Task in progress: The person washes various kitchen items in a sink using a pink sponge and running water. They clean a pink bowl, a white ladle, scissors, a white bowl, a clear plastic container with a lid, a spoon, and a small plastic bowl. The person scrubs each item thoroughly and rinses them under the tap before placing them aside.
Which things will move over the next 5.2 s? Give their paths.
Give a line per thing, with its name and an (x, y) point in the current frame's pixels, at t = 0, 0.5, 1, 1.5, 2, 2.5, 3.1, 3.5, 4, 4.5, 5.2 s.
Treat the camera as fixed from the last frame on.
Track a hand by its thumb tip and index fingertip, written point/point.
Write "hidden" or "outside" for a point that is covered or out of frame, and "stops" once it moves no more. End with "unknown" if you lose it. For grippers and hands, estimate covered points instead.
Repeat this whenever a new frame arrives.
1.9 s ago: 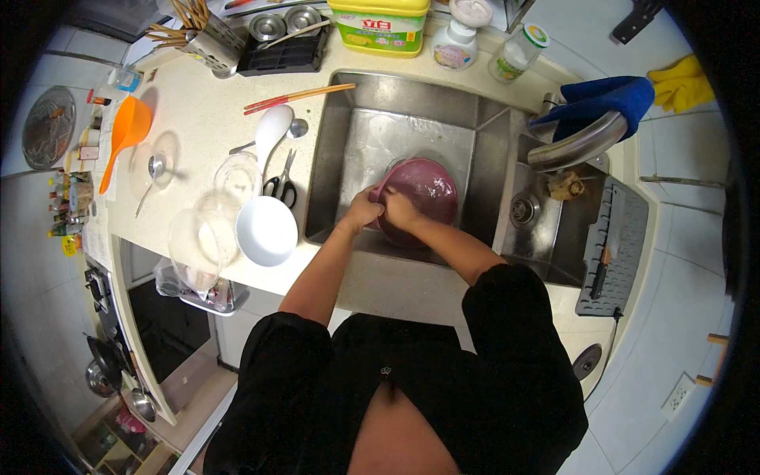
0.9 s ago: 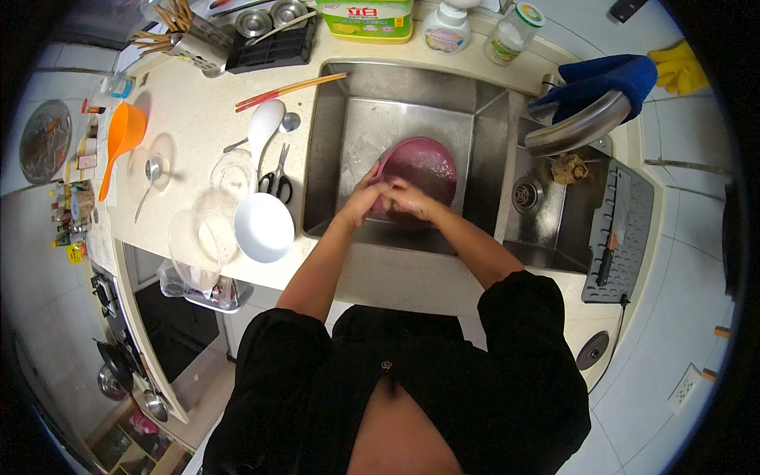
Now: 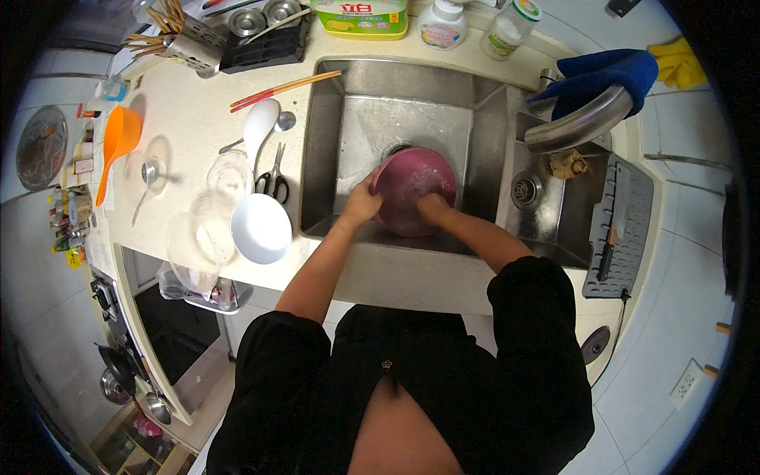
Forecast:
pink plastic bowl: (413, 191) (416, 189) (419, 188) (384, 177) (406, 170) (414, 186) (403, 142) (397, 132) (411, 174) (389, 141) (386, 173)
pink sponge: hidden hidden hidden (458, 164) (416, 103) (421, 120) (428, 149) (425, 153) (474, 126) (376, 184) (422, 191)
left hand: (377, 196)/(377, 169) (380, 196)/(380, 172) (388, 192)/(390, 180) (363, 168)/(374, 159) (377, 185)/(401, 153) (361, 172)/(363, 138) (388, 148)/(401, 144) (344, 140)/(376, 126) (378, 183)/(387, 164) (341, 145)/(354, 133) (329, 147)/(353, 140)
right hand: (414, 199)/(408, 192) (422, 200)/(420, 196) (401, 221)/(395, 218) (460, 164)/(464, 149) (417, 102)/(411, 104) (459, 185)/(446, 171) (427, 179)/(426, 158) (438, 178)/(432, 158) (479, 123)/(463, 118) (402, 199)/(387, 189) (421, 198)/(428, 188)

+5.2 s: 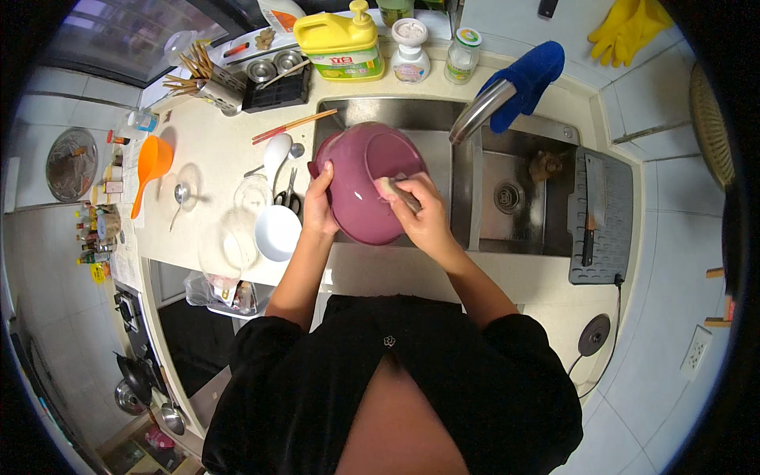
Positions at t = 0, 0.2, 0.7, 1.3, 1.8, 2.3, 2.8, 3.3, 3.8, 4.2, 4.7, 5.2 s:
pink plastic bowl: (369, 182) (383, 194) (382, 178) (380, 184) (382, 169) (368, 191) (361, 193) (358, 190) (364, 192) (372, 193) (403, 182) (438, 177)
pink sponge: (393, 190) (417, 158) (370, 158) (392, 158) (408, 159) (439, 178) (422, 180) (425, 186) (303, 90) (293, 83) stops
left hand: (326, 165)/(344, 159) (349, 171)/(361, 164) (376, 191)/(380, 163) (334, 175)/(340, 157) (365, 179)/(365, 163) (351, 189)/(349, 176) (349, 189)/(346, 179) (355, 187)/(352, 178) (363, 192)/(360, 181) (371, 192)/(370, 182) (401, 177)/(401, 167) (422, 150)/(432, 160)
right hand: (393, 195)/(398, 187) (413, 160)/(419, 155) (370, 162)/(371, 150) (432, 166)/(421, 166) (411, 167)/(413, 158) (445, 166)/(439, 160) (423, 158)/(421, 174) (425, 176)/(429, 178) (311, 97)/(314, 98) (302, 89)/(319, 99) (530, 135)/(525, 138) (530, 94)/(529, 96)

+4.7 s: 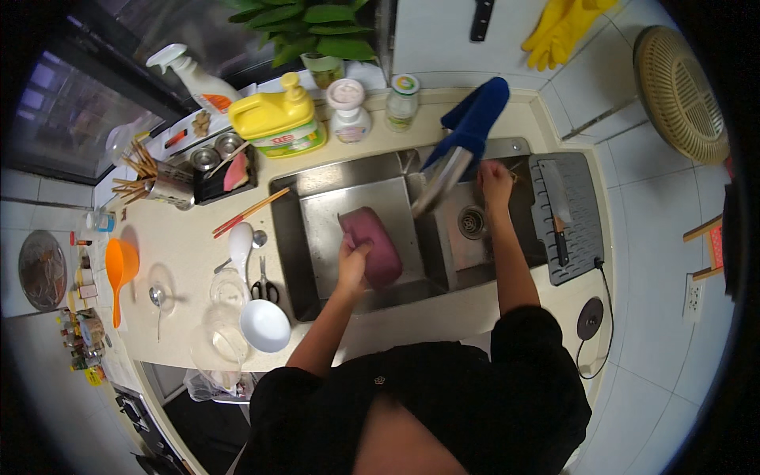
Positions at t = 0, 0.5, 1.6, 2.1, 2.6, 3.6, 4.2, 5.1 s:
pink plastic bowl: (372, 246) (407, 233) (383, 244) (383, 217) (407, 210) (403, 234) (364, 226) (388, 232)
left hand: (369, 242)/(365, 231) (383, 212)/(395, 218) (378, 217)/(378, 218) (370, 194)/(366, 193) (403, 200)/(399, 196) (397, 218)/(394, 195) (353, 265)/(346, 247) (358, 261)/(359, 243)
right hand: (484, 163)/(479, 167) (474, 117)/(473, 119) (376, 209)/(376, 205) (402, 227)/(388, 221) (425, 230)/(410, 224) (422, 242)/(423, 219) (413, 211)/(415, 197) (358, 230)/(360, 224)

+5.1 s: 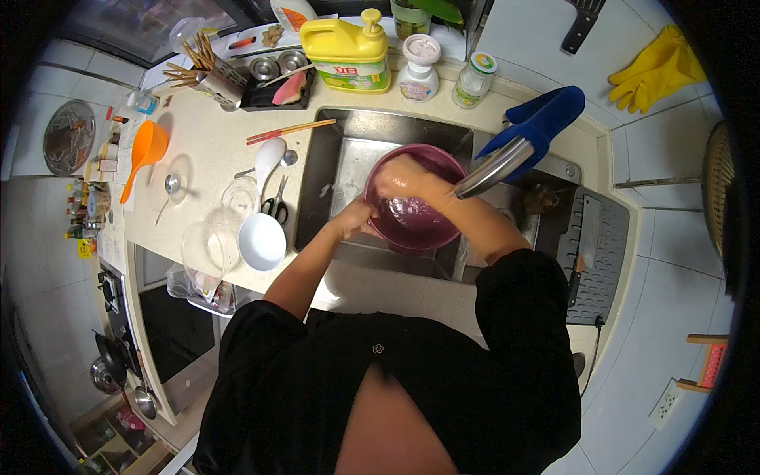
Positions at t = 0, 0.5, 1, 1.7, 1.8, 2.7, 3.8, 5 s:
pink plastic bowl: (416, 198) (407, 187) (384, 203) (493, 234) (498, 236) (606, 236) (613, 242) (613, 242)
white bowl: (262, 241) (262, 241) (264, 240) (367, 201) (394, 197) (407, 201) (428, 202) (426, 208)
cleaver with black handle: (587, 247) (587, 247) (587, 247) (587, 247) (587, 247) (587, 247) (607, 4) (589, 7)
left hand: (376, 215)/(384, 199) (373, 198)/(369, 190) (267, 258)/(280, 258) (351, 217)/(362, 207) (376, 210)/(386, 204) (389, 218)/(395, 207) (412, 218)/(418, 203) (411, 214)/(410, 189)
right hand: (387, 186)/(392, 181) (397, 222)/(401, 208) (427, 195)/(420, 194) (525, 271)/(521, 262) (533, 274)/(528, 265) (583, 274)/(594, 276) (639, 86)/(622, 79) (411, 196)/(413, 189)

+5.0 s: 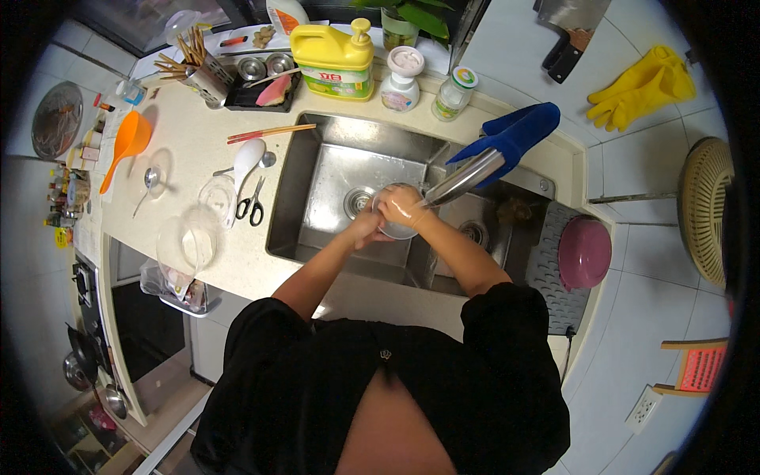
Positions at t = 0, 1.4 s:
left hand: (383, 220)/(383, 195) (371, 189)/(385, 192)
right hand: (384, 202)/(387, 196) (422, 200)/(411, 196)

